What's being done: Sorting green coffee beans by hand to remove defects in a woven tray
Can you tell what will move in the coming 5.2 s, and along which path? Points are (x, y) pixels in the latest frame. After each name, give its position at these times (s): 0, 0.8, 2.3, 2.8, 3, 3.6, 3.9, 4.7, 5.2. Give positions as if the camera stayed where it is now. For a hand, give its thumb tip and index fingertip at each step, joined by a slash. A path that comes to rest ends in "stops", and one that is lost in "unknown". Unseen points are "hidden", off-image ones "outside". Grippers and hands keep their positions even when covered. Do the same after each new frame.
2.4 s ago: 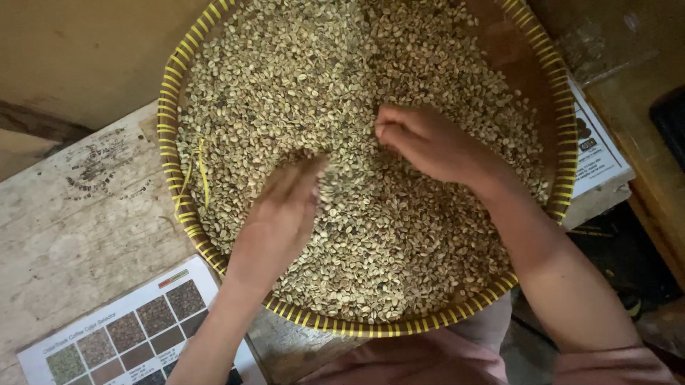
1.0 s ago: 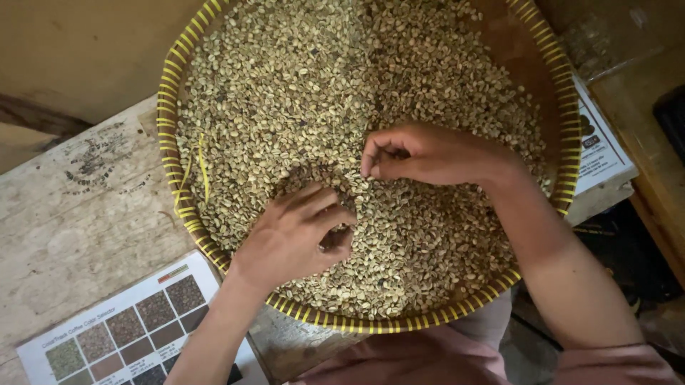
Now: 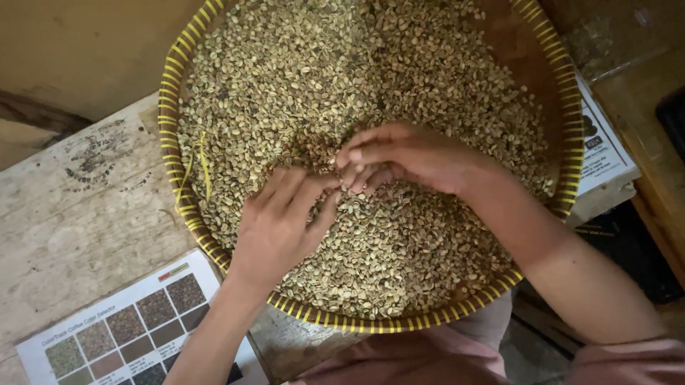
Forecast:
left hand: (334, 189)/(329, 184) (355, 216)/(360, 211) (339, 228)/(337, 216) (338, 218)/(340, 216) (337, 208)/(339, 206) (351, 206)/(346, 196) (347, 207)/(349, 200) (342, 208)/(338, 210) (340, 201)/(340, 188)
right hand: (354, 158)/(337, 165) (360, 159)/(341, 167) (367, 191)/(362, 192) (359, 192)/(355, 191) (357, 175)/(342, 183) (364, 155)/(356, 162) (394, 229)/(384, 224) (377, 198)/(367, 200) (368, 197)/(360, 193)

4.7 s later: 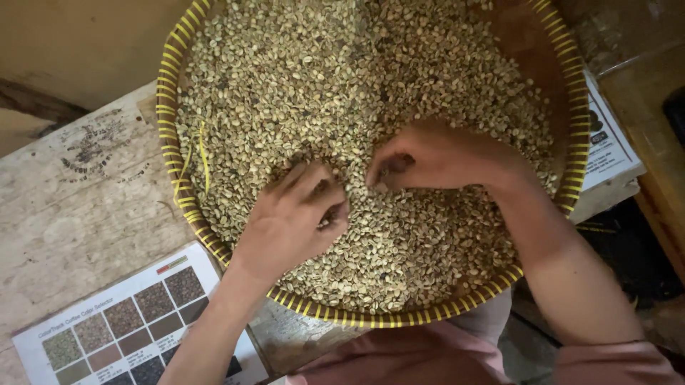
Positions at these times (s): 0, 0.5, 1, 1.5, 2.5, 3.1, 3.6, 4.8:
small bunch of dark coffee beans: (397, 164) (396, 159) (401, 146) (406, 133) (391, 122) (397, 133) hidden (404, 116)
left hand: (345, 202)/(340, 204) (343, 195)/(342, 181) (341, 194)/(337, 182) (347, 208)/(372, 210) (301, 176)/(317, 166) (291, 175)/(310, 157) (368, 228)/(358, 183) (308, 179)/(326, 151)
right hand: (380, 191)/(370, 194) (371, 190)/(363, 186) (360, 198)/(355, 192) (383, 113)/(394, 145) (370, 136)/(367, 137) (381, 141)/(364, 143) (402, 216)/(388, 192) (387, 130)/(381, 121)

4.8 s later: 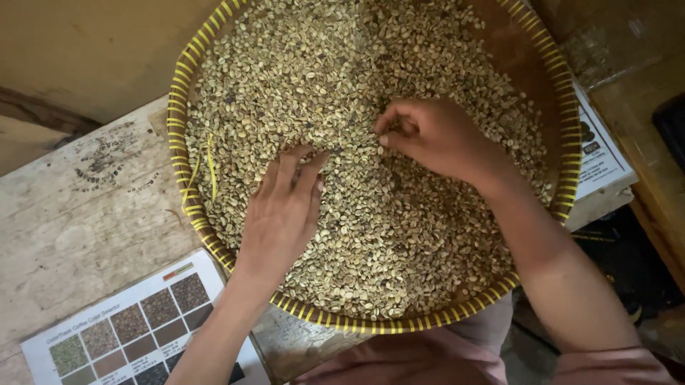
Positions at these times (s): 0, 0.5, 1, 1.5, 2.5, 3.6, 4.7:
small bunch of dark coffee beans: (402, 126) (402, 133) (401, 140) (400, 147) hidden hidden hidden
left hand: (310, 186)/(328, 160) (332, 190)/(338, 177) (328, 189)/(333, 181) (329, 189)/(338, 174) (309, 185)/(329, 173) (326, 197)/(336, 184) (328, 204)/(341, 196)
right hand: (386, 140)/(380, 132) (362, 176)/(351, 165) (357, 182)/(344, 171) (382, 136)/(369, 146) (367, 164)/(369, 156) (370, 182)/(350, 174) (378, 175)/(358, 161)

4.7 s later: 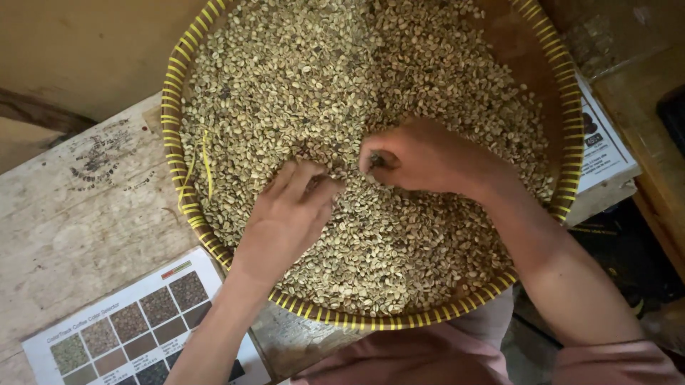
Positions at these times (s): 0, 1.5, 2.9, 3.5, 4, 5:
left hand: (325, 202)/(338, 194) (319, 196)/(331, 189) (325, 193)/(336, 188) (303, 180)/(311, 163) (299, 178)/(308, 159) (317, 182)/(327, 164)
right hand: (375, 172)/(355, 157) (376, 163)/(364, 153) (384, 165)/(365, 141) (369, 162)/(343, 147) (376, 153)/(360, 147) (380, 124)/(364, 133)

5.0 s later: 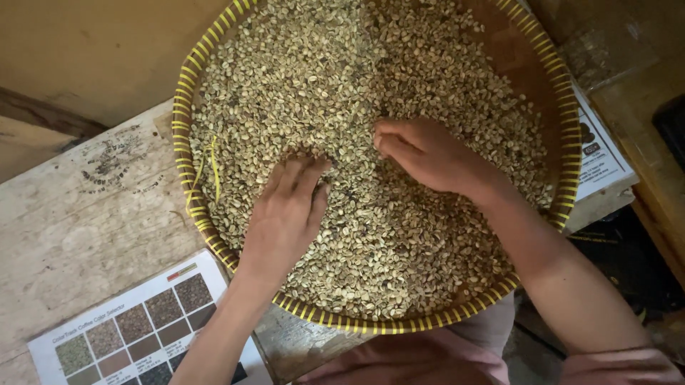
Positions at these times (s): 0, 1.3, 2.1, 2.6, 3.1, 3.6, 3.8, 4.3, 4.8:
small bunch of dark coffee beans: hidden (397, 174) hidden hidden hidden (401, 136) stops
left hand: (323, 187)/(332, 170) (317, 200)/(341, 191) (309, 188)/(329, 166) (302, 186)/(309, 152) (311, 185)/(319, 152) (313, 192)/(326, 166) (313, 189)/(326, 158) (318, 189)/(326, 154) (322, 189)/(335, 164)
right hand: (384, 131)/(368, 140) (382, 199)/(376, 194) (386, 149)/(359, 118) (378, 188)/(360, 194) (386, 154)/(361, 126) (388, 143)/(371, 134) (383, 142)/(363, 106) (389, 143)/(367, 109) (385, 150)/(373, 144)

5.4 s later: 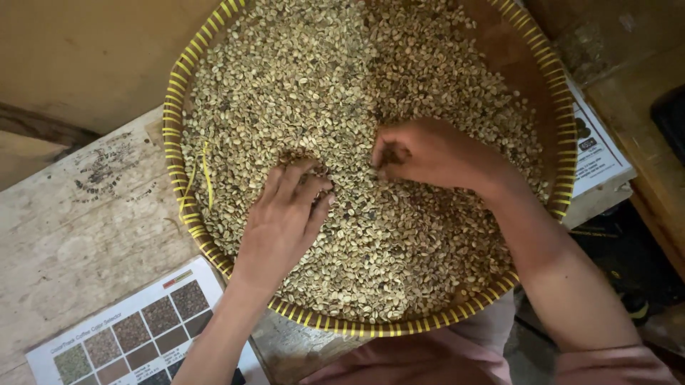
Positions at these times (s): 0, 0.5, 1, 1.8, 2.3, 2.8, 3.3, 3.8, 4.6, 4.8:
left hand: (329, 198)/(330, 188) (332, 203)/(332, 197) (333, 202)/(337, 182) (332, 202)/(335, 168) (332, 200)/(335, 169) (332, 200)/(331, 164) (317, 193)/(321, 169) (306, 190)/(317, 175) (302, 207)/(322, 189) (302, 209)/(321, 191)
right hand: (386, 171)/(376, 161) (381, 157)/(364, 149) (378, 161)/(359, 151) (389, 143)/(366, 112) (396, 129)/(393, 85) (461, 57)/(468, 54) (351, 120)/(365, 120) (353, 150)/(357, 142) (351, 222)/(340, 205) (349, 202)/(341, 191)

